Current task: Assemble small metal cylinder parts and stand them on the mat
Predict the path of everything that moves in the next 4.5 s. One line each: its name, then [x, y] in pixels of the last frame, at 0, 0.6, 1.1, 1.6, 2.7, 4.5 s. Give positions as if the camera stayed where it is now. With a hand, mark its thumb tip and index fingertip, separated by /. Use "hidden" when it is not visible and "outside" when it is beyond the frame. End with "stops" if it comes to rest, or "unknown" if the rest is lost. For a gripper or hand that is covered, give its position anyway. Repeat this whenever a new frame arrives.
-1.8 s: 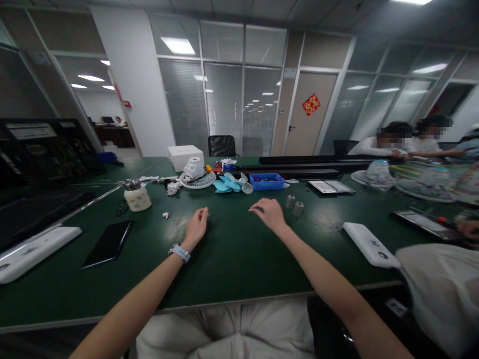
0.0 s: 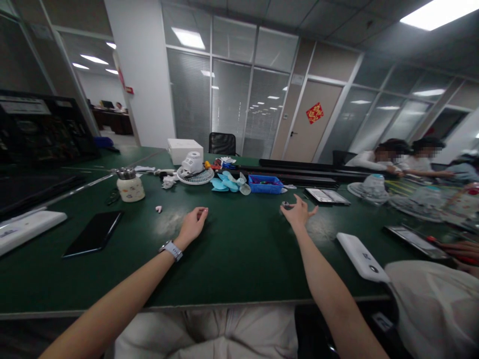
small metal cylinder: [289, 208] [283, 209] [289, 217] [288, 219] [292, 212] [292, 212]
right hand: [284, 205]/[295, 196] [276, 206]/[286, 196] [283, 228]/[283, 209] [284, 225]/[284, 217] [293, 207]/[295, 206] [289, 219]/[287, 207]

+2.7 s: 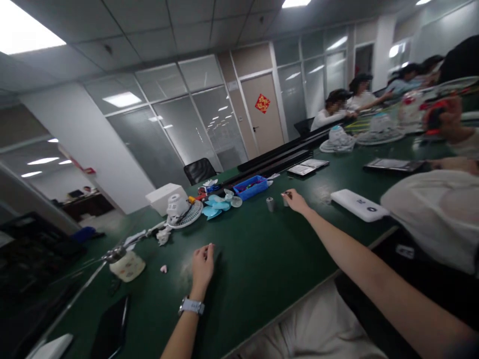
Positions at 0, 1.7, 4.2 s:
right hand: [282, 195]/[285, 193] [285, 208]/[278, 198] unknown

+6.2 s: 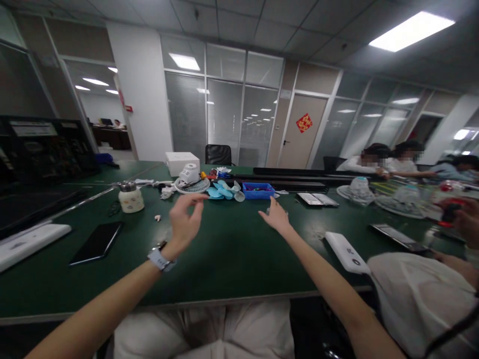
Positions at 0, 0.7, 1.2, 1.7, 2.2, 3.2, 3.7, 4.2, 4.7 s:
small metal cylinder: [258, 216] [242, 220] [219, 226] [221, 228] [229, 222] [270, 210] stops
left hand: [203, 205]/[209, 203] [224, 222]/[226, 216] [217, 219]/[218, 215] [206, 229]/[207, 220] [201, 218]/[203, 225] [199, 222]/[199, 232] [193, 219]/[195, 227] stops
right hand: [263, 209]/[273, 195] [238, 222]/[242, 212] [213, 232]/[219, 216] [214, 234]/[220, 225] [228, 216]/[224, 218] [269, 210]/[275, 202] [202, 230]/[204, 225] [269, 202]/[268, 203] [274, 204]/[273, 205]

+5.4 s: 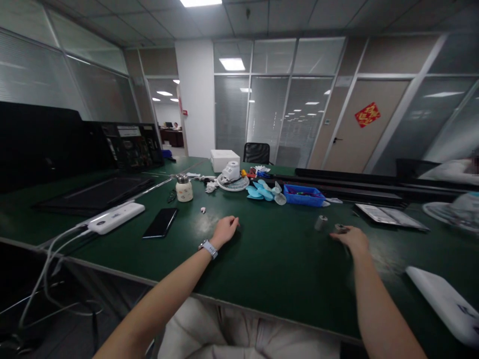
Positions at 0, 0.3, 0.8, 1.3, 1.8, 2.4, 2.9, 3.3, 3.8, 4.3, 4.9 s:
small metal cylinder: [339, 232] [336, 240] [266, 235] [261, 233] [267, 233] [275, 229] [280, 228] [337, 229] [343, 234] stops
left hand: [238, 218]/[238, 227] [239, 219]/[240, 227] [260, 229]/[262, 224] [250, 222]/[248, 210] [242, 219]/[241, 213] [236, 218]/[240, 216] [232, 223]/[238, 228] stops
right hand: [332, 234]/[339, 229] [329, 243]/[338, 239] [254, 238]/[256, 233] [252, 238]/[255, 230] [259, 228]/[259, 230] [272, 219]/[268, 227] [277, 221]/[279, 223] [326, 223]/[334, 224] [332, 225]/[348, 220] [240, 231]/[242, 228] [347, 223]/[344, 220]

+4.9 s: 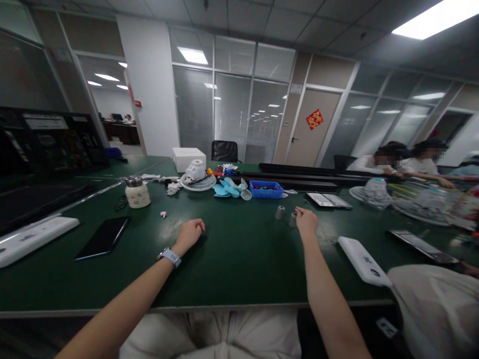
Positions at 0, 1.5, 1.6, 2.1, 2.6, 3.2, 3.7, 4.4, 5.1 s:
small metal cylinder: [280, 212] hidden hidden [229, 222] [225, 227] [223, 227] [237, 224] [281, 210] [281, 213]
left hand: [198, 227]/[204, 231] [201, 228]/[206, 232] [202, 228]/[207, 232] [220, 221]/[221, 215] [224, 219]/[222, 210] [213, 228]/[212, 215] [206, 219]/[206, 217] [214, 229]/[212, 219] [280, 205]/[278, 197]
right hand: [298, 210]/[296, 208] [275, 210]/[280, 198] [276, 211]/[281, 199] [228, 226]/[231, 206] [218, 231]/[224, 212] [221, 227]/[223, 222] [235, 218]/[235, 219] [277, 211]/[283, 207] [295, 208]/[301, 200]

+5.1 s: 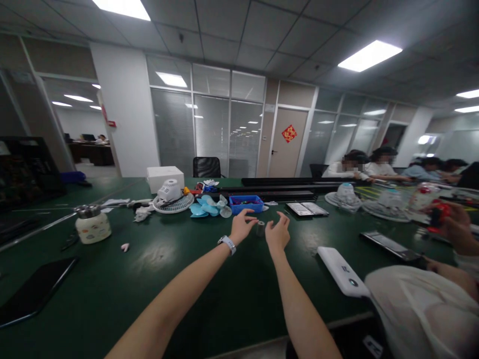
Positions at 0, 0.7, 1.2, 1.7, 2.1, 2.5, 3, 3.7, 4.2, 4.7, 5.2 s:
small metal cylinder: [272, 226] [273, 232] [274, 232] [212, 241] [201, 248] [202, 248] [206, 249] [214, 244] [214, 245] [215, 245] [210, 248]
left hand: [257, 221]/[254, 213] [263, 220]/[262, 214] [260, 223]/[259, 212] [196, 244]/[199, 239] [198, 244]/[200, 240] [185, 247]/[187, 246] [181, 247]/[186, 244] [165, 253]/[169, 257] stops
right hand: [272, 222]/[277, 214] [272, 229]/[277, 222] [272, 233]/[277, 229] [207, 243]/[212, 235] [194, 252]/[198, 242] [196, 252]/[201, 243] [200, 253]/[205, 245] [217, 234]/[215, 245] [214, 237]/[214, 244] [205, 247]/[213, 241] [202, 249]/[209, 241]

